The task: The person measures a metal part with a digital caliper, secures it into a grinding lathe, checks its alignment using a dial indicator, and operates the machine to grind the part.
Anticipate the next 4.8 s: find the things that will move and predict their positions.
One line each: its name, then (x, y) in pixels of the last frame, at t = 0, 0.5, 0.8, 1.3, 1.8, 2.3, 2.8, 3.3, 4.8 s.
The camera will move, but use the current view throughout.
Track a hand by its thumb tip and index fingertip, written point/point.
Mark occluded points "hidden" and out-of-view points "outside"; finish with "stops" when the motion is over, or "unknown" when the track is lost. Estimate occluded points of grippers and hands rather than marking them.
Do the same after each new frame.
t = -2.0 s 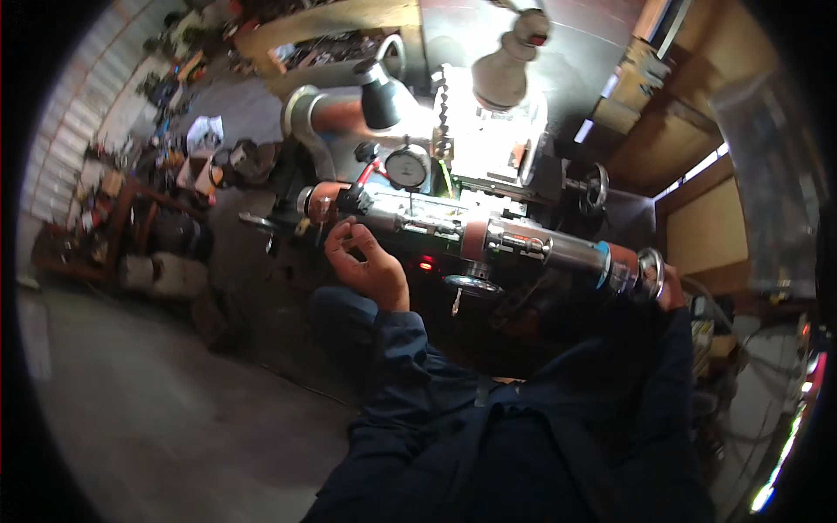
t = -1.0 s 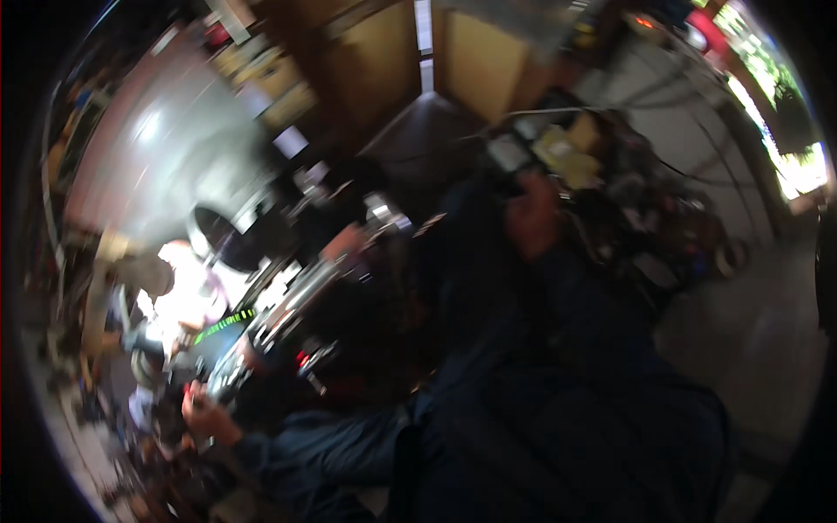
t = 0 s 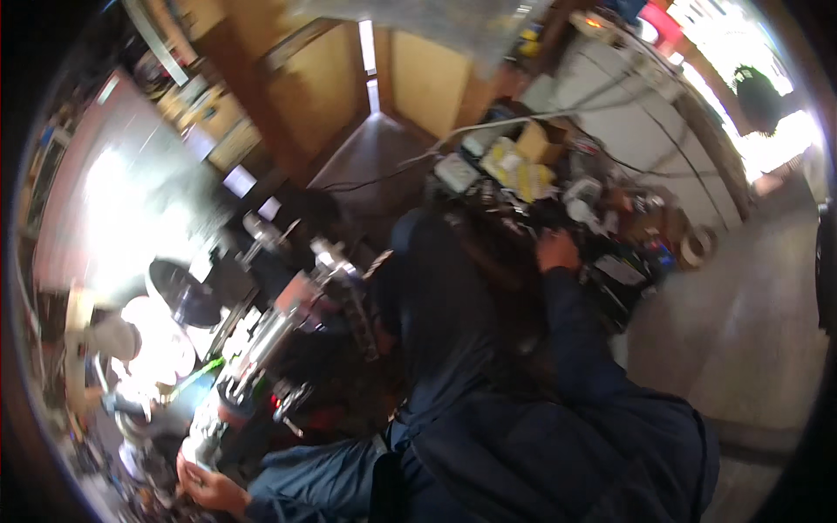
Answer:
grinder swing carriage with camshaft: (238, 386) (238, 386) (238, 386) (222, 349) (224, 352) (220, 350) (229, 329) (230, 331) (246, 346)
left hand: (186, 458)/(181, 450) (187, 453)/(185, 448) (186, 449)/(185, 448) (159, 411)/(163, 414) (157, 454)/(160, 437) (153, 416)/(160, 410) (142, 416)/(144, 410) (160, 455)/(163, 444) (159, 413)/(156, 411)
right hand: (547, 233)/(556, 235) (568, 222)/(584, 220) (451, 226)/(471, 190) (275, 289)/(259, 286) (276, 302)/(257, 296) (277, 288)/(260, 282) (279, 281)/(262, 274) (278, 283)/(260, 277) (298, 187)/(307, 154)

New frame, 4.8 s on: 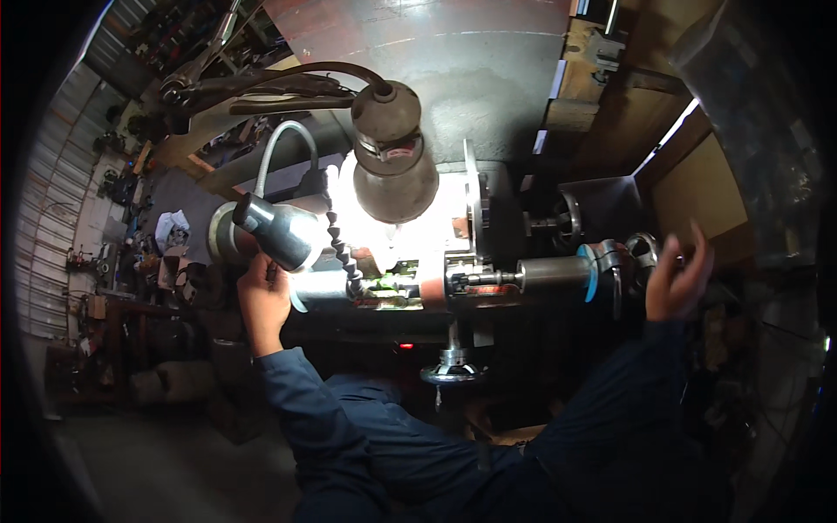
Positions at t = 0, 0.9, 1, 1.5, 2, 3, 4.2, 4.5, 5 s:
segmented coolant hose: (337, 238) (337, 238) (337, 238) (337, 238) (337, 238) (325, 261) (325, 214) (320, 209) (337, 201)
left hand: (283, 259)/(279, 253) (266, 280)/(267, 271) (264, 284)/(264, 274) (255, 279)/(248, 271) (241, 288)/(239, 288) (356, 307)/(348, 307) (351, 260)/(342, 257) (340, 261)/(333, 257) (346, 255)/(345, 244)
right hand: (664, 238)/(681, 220) (660, 269)/(664, 246) (662, 266)/(664, 244) (656, 250)/(653, 232) (673, 277)/(679, 252) (664, 257)/(671, 234) (668, 245)/(671, 225) (668, 241)/(670, 222) (657, 287)/(675, 277)

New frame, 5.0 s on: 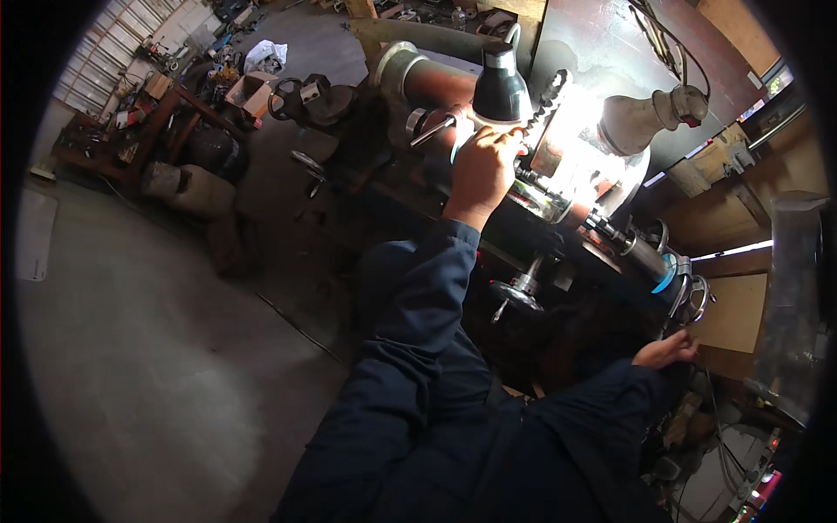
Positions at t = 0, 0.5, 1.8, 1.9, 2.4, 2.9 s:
segmented coolant hose: (545, 105) hidden (532, 93) stops
chrome feed handwheel with crank: (517, 297) (517, 297) (517, 297) (517, 297) (517, 297) (502, 307)
left hand: (514, 146)/(519, 138) (501, 157)/(496, 138) (439, 129)/(444, 129) (438, 131)/(441, 129) (473, 265)/(467, 248) (485, 306)/(483, 281)
right hand: (680, 330)/(692, 334) (552, 337)/(559, 330) (510, 325)/(514, 326) (512, 324)/(517, 325) (671, 340)/(671, 328) (698, 313)/(700, 299)

